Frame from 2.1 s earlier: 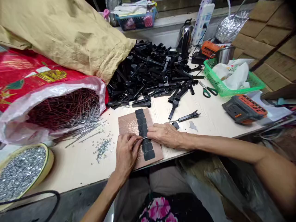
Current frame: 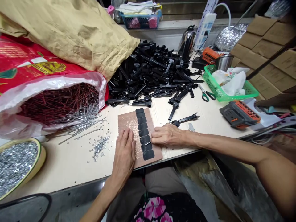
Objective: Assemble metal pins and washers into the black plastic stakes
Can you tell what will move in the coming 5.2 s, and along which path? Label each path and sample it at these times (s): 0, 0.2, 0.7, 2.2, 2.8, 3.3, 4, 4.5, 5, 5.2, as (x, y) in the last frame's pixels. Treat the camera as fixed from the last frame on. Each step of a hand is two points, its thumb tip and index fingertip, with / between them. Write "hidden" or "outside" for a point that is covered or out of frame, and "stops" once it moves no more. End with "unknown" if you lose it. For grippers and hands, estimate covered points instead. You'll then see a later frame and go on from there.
black plastic stake: (175, 123) (177, 122) (181, 128) (182, 128) (147, 143) (108, 159) (143, 132) (190, 174) (187, 185) (186, 179)
thin metal pin: (148, 144) (148, 138) (148, 139) (148, 125) (137, 106) (144, 119) (139, 115) (182, 150) (182, 162) (180, 158)
left hand: (135, 142)/(135, 130) (139, 150)/(141, 137) (138, 151)/(141, 141) (147, 127)/(148, 131) (134, 117)/(135, 114) (143, 123)/(145, 123) (148, 108)/(146, 108) (187, 156)/(186, 156) (179, 164)/(181, 165) (170, 163)/(176, 161)
right hand: (156, 137)/(158, 140) (155, 130)/(156, 133) (154, 138)/(155, 139) (154, 127)/(154, 130) (149, 108)/(143, 105) (148, 117)/(147, 119) (154, 116)/(151, 123) (186, 163)/(183, 169) (184, 163)/(180, 172) (184, 162)/(180, 172)

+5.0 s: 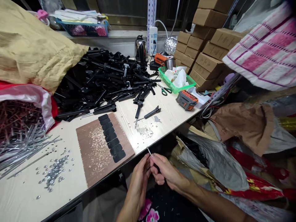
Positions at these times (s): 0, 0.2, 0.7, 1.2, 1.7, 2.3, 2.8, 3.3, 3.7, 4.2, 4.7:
black plastic stake: (156, 168) (154, 164) (159, 174) (158, 172) (159, 174) (160, 177) (150, 175) (136, 173) hidden hidden hidden
thin metal pin: (149, 152) (147, 150) (152, 157) (149, 154) (144, 151) (151, 158) (146, 156) (127, 159) (96, 162) (100, 155) (89, 145)
left hand: (147, 155)/(151, 155) (141, 158)/(147, 154) (142, 159)/(147, 154) (141, 161)/(148, 158) (149, 153)/(151, 151) (153, 163)/(158, 160) (152, 163)/(154, 165) (130, 165)/(136, 161) (103, 173)/(103, 164) (102, 163)/(104, 152) (89, 156)/(96, 151)
right hand: (150, 151)/(150, 161) (150, 151)/(150, 161) (153, 156)/(153, 166) (153, 159)/(153, 168) (143, 158)/(146, 167) (153, 164)/(155, 177) (150, 165)/(153, 177) (142, 174)/(140, 171) (103, 157)/(95, 153) (106, 148)/(107, 150) (117, 110)/(117, 116)

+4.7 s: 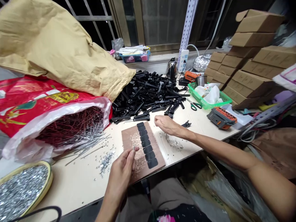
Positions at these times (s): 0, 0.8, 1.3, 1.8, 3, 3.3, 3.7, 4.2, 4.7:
black plastic stake: hidden (144, 132) (140, 139) (151, 138) (170, 132) (172, 133) (172, 133) (152, 135) (151, 135)
thin metal pin: (140, 145) (130, 131) (126, 140) (115, 146) (137, 134) (140, 133) stops
left hand: (140, 154)/(140, 151) (93, 155)/(96, 153) (93, 162)/(97, 161) (113, 146)/(115, 145) (137, 135)/(133, 135) (139, 133)/(136, 132) stops
right hand: (157, 119)/(156, 125) (135, 133)/(135, 136) (134, 140)/(131, 140) (127, 147)/(117, 144) (145, 136)/(141, 135) (147, 133)/(146, 135) (148, 131)/(147, 133) (146, 134)/(145, 136) (146, 134)/(146, 134)

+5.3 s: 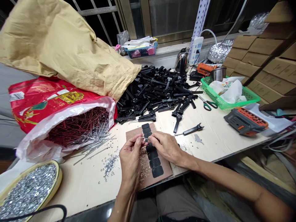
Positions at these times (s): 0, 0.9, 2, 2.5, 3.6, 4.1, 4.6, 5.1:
black plastic stake: (157, 140) (157, 140) (159, 138) (153, 147) (145, 144) hidden outside outside
thin metal pin: (145, 138) (145, 138) (147, 135) (151, 127) hidden hidden (2, 193) (15, 174)
left hand: (142, 139)/(140, 135) (141, 138)/(139, 135) (137, 138)/(136, 137) (160, 143)/(159, 140) (137, 155)/(138, 146) unknown
right hand: (150, 138)/(152, 143) (150, 140)/(150, 138) (152, 137)/(153, 140) (153, 123)/(154, 111) unknown

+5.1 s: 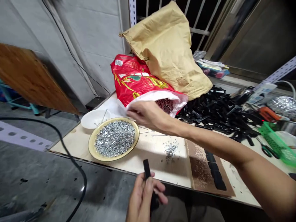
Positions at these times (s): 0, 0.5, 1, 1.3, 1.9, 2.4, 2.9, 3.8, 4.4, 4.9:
black plastic stake: (175, 170) (180, 166) (177, 140) (190, 141) (227, 162) (248, 174) (234, 153) hidden hidden hidden
thin metal pin: hidden hidden (207, 140) (205, 143) (212, 148) (230, 159) (219, 148) (218, 150) (227, 151) (235, 151)
right hand: (127, 114)/(129, 116) (168, 132)/(167, 135) (221, 143)/(217, 143) (221, 145)/(216, 146) (233, 147)/(225, 162) (235, 155)/(231, 155) (226, 151)/(220, 150) (228, 155)/(219, 151) (236, 157)/(227, 153) (244, 158)/(234, 154)

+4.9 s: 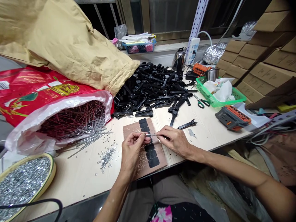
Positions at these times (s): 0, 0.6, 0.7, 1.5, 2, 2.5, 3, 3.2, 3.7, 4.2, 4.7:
black plastic stake: hidden hidden hidden hidden (187, 152) (179, 141) (171, 120) (168, 116) (172, 120) (175, 123) (158, 121)
thin metal pin: (151, 135) (155, 139) (156, 141) (153, 155) (151, 147) (146, 141) (147, 133) (145, 129) (147, 131) (149, 123) (147, 120)
left hand: (146, 134)/(145, 135) (151, 139)/(149, 137) (152, 141)/(150, 139) (155, 156)/(148, 150) (150, 147)/(146, 145) (139, 141)/(142, 140) (137, 140)/(135, 131) (138, 141)/(134, 131) (136, 141)/(134, 132) (126, 119)/(126, 120) (126, 118)/(127, 120)
right hand: (160, 137)/(155, 136) (163, 142)/(159, 140) (163, 144)/(158, 141) (156, 156)/(156, 157) (156, 149)/(156, 149) (151, 141)/(150, 141) (152, 133)/(153, 136) (151, 132)/(153, 138) (152, 128)/(152, 131) (154, 123)/(150, 123) (152, 121)/(148, 122)

